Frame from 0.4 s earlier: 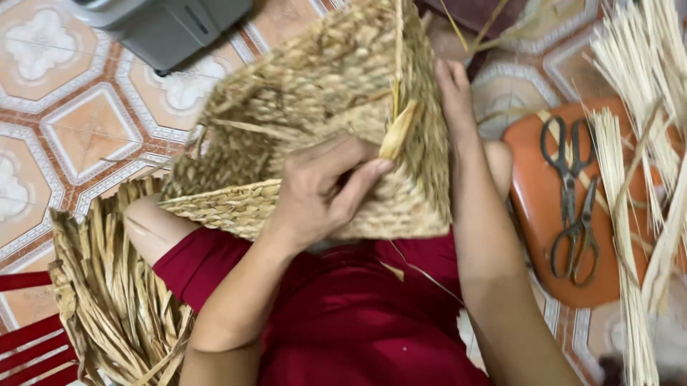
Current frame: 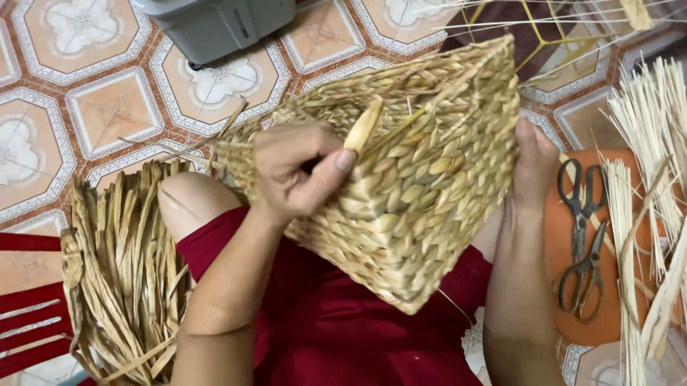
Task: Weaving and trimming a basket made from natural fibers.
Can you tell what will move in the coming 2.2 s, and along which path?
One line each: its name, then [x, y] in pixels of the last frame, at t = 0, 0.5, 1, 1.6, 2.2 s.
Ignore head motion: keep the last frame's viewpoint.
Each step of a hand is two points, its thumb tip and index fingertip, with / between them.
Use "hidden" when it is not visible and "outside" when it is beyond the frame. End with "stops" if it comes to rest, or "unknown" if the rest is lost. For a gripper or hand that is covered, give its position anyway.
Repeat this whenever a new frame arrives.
woven rectangular basket: [392, 172] [362, 160] [322, 156] [304, 148] [308, 141]
left hand: [352, 148]/[343, 163] [252, 152]/[256, 151] [258, 160]/[260, 152] [269, 172]/[263, 157] [273, 173]/[262, 160]
right hand: [526, 120]/[503, 122] [457, 226]/[457, 220] [329, 204]/[311, 196] [268, 157]/[239, 152] [261, 161]/[259, 153]

